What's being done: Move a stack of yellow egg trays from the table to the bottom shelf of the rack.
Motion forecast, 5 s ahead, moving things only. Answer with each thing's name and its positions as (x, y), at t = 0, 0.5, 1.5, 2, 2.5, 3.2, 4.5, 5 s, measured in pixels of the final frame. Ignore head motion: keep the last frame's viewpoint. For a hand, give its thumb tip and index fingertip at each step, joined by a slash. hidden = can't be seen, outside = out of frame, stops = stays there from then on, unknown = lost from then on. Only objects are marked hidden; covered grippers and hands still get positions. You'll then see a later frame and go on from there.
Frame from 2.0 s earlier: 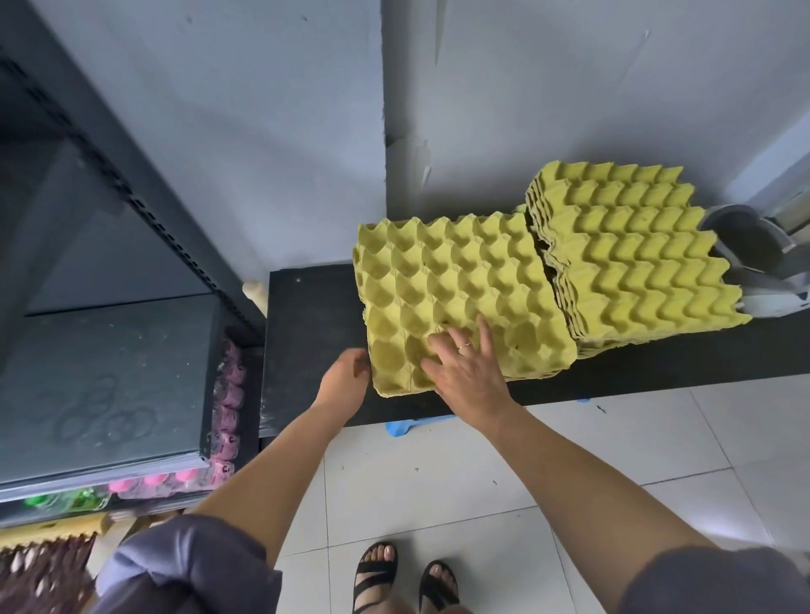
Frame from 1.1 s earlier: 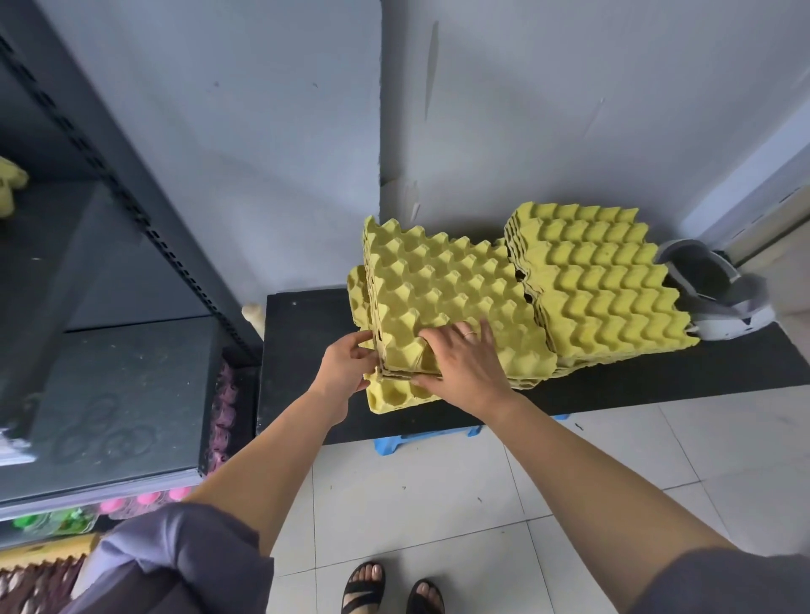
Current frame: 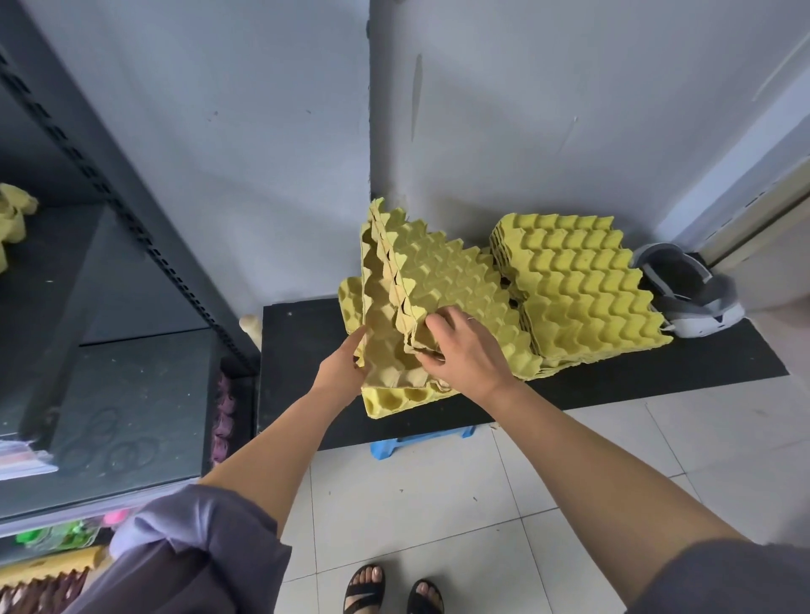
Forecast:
stack of yellow egg trays: (453, 294) (447, 300) (428, 291) (428, 263) (426, 295) outside hidden outside
pale yellow egg tray: (383, 323) (365, 301) (420, 384) stops
left hand: (364, 367)/(362, 325) (420, 326)/(404, 330) (348, 306)/(353, 309) (337, 324)/(346, 299) (287, 352)/(298, 345) unknown
right hand: (426, 360)/(435, 331) (414, 372)/(412, 335) (527, 285)/(522, 312) (524, 327)/(518, 328) (557, 375)/(546, 358) (29, 521)/(27, 501) outside outside

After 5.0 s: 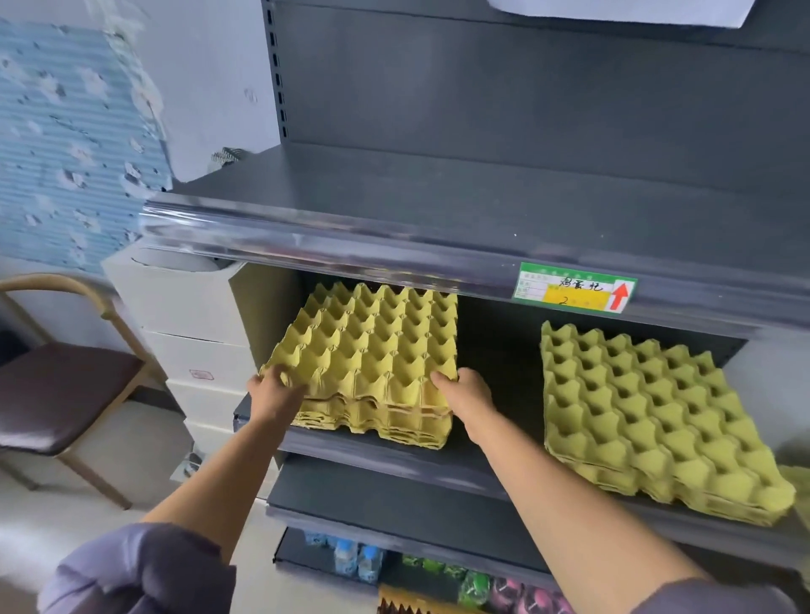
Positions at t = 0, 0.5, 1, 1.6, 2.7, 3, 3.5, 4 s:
left hand: (302, 385)/(287, 365) (319, 397)/(302, 369) (337, 394)/(330, 360) (347, 397)/(344, 364) outside outside outside outside
right hand: (433, 371)/(439, 380) (441, 384)/(439, 383) (440, 381)/(437, 372) (438, 384)/(455, 368) outside outside outside outside

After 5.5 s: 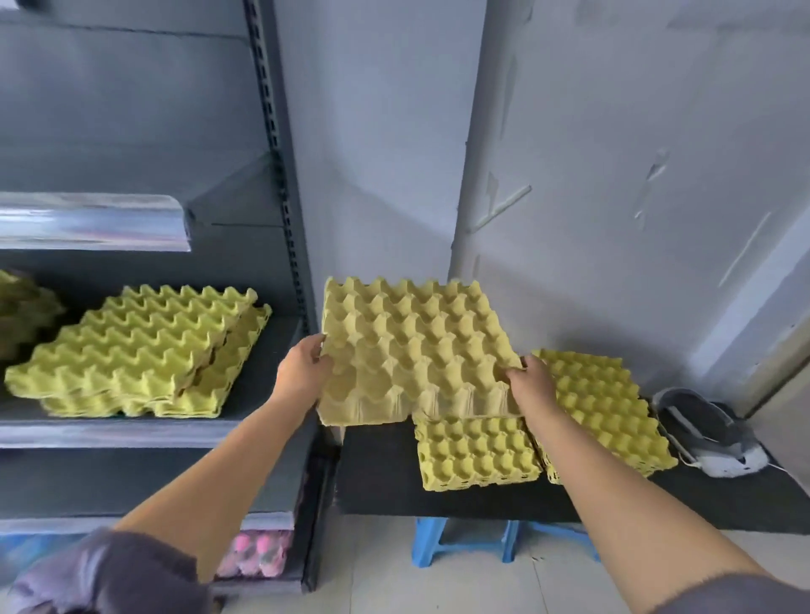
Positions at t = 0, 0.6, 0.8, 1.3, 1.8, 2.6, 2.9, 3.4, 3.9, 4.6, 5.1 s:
pale yellow egg tray: (415, 351) (201, 318) (152, 314) (142, 325) (154, 333) (144, 327) stops
left hand: (325, 357)/(329, 335) (78, 352)/(77, 326) (0, 329)/(8, 305) (30, 326)/(42, 320) (50, 328)/(56, 318) (262, 316)/(270, 318) (393, 354)/(396, 356) (478, 357)/(471, 369) (545, 360)/(544, 363) (563, 424)/(538, 410) (564, 426)/(539, 414)
right hand: (509, 371)/(507, 366) (293, 316)/(296, 321) (235, 309)/(239, 315) (193, 329)/(216, 319) (176, 331)/(213, 320) (355, 348)/(363, 338) (486, 383)/(486, 367) (549, 385)/(541, 380) (602, 389)/(593, 384) (608, 411)/(600, 403) (638, 442)/(646, 432)

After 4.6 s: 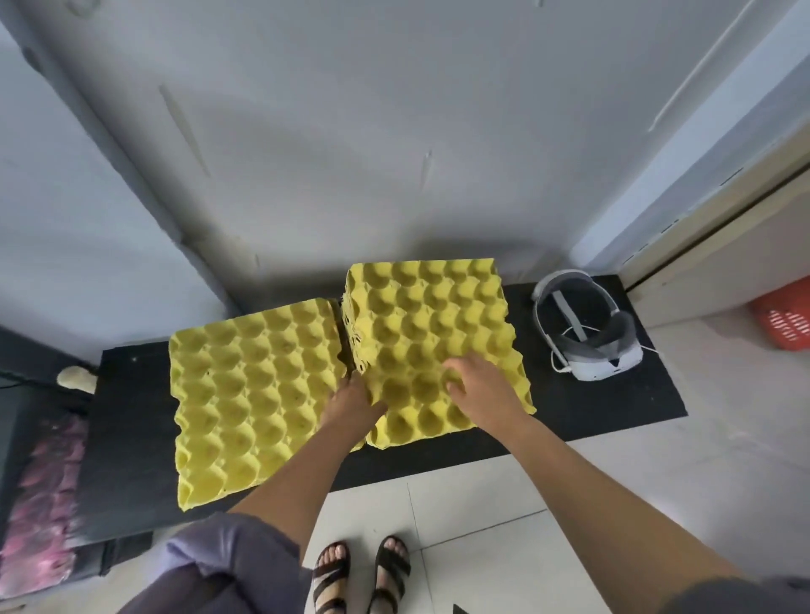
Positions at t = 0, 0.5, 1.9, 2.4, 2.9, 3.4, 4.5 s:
stack of yellow egg trays: (437, 344) (436, 349) (462, 284) (413, 272) outside hidden hidden
left hand: (384, 400)/(356, 372) (389, 396)/(360, 375) (387, 321)/(362, 296) (307, 319)/(268, 283) unknown
right hand: (448, 377)/(442, 359) (493, 399)/(509, 376) (562, 361)/(566, 363) (545, 349)/(548, 333) (286, 582)/(303, 514) unknown

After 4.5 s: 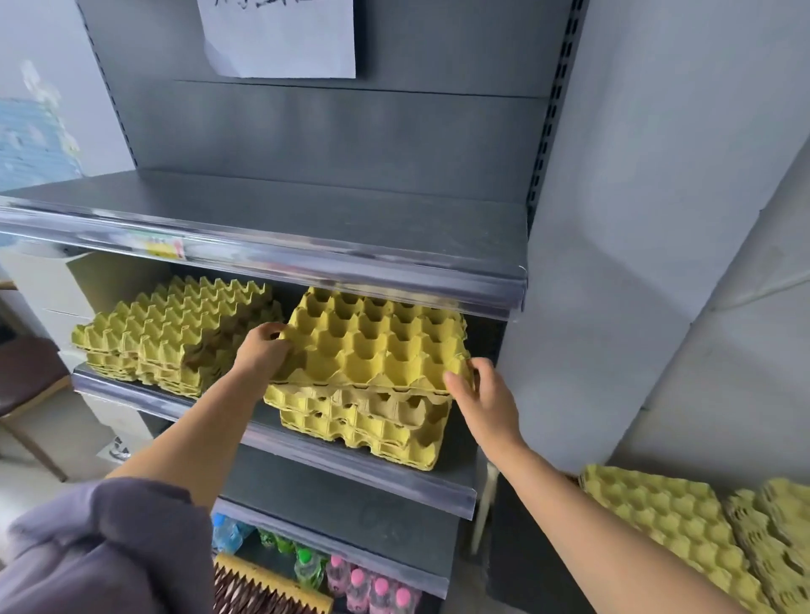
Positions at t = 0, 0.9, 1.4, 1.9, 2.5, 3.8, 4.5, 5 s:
stack of yellow egg trays: (376, 339) (361, 348) (351, 348) (365, 344) stops
stack of yellow egg trays: (787, 525) (787, 525) (787, 525) (787, 525) (787, 525) outside outside outside
left hand: (288, 347)/(287, 330) (291, 336)/(290, 316) (365, 339)/(373, 330) (578, 409)/(573, 408) outside outside/(799, 582) outside outside
right hand: (447, 373)/(457, 367) (386, 373)/(418, 372) (464, 395)/(472, 380) (706, 489)/(713, 468) outside outside outside outside

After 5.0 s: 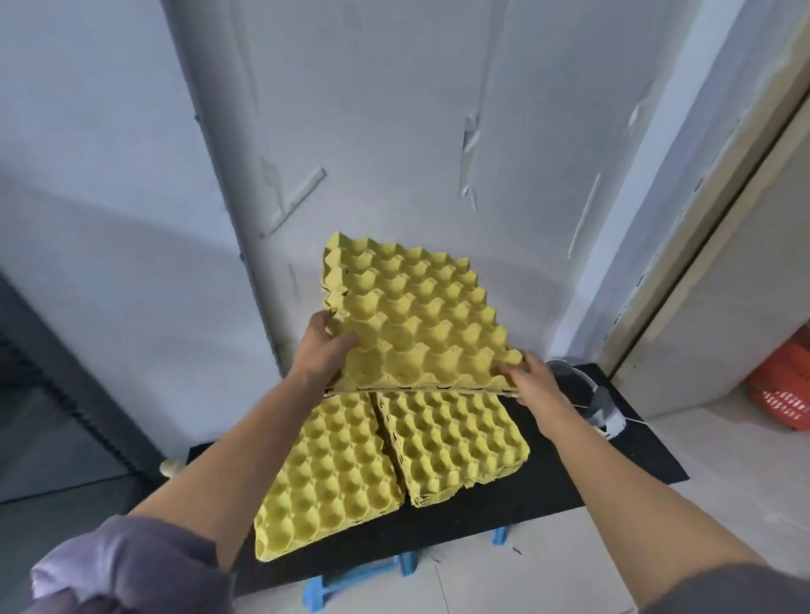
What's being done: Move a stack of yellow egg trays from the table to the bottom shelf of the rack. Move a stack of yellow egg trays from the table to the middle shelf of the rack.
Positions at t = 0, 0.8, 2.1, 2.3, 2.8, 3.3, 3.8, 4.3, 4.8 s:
stack of yellow egg trays: (415, 317) outside hidden hidden outside outside hidden hidden hidden
left hand: (361, 337)/(337, 317) outside unknown
right hand: (499, 360)/(503, 351) (128, 407)/(136, 382) outside outside outside outside outside outside (59, 593)/(58, 570)

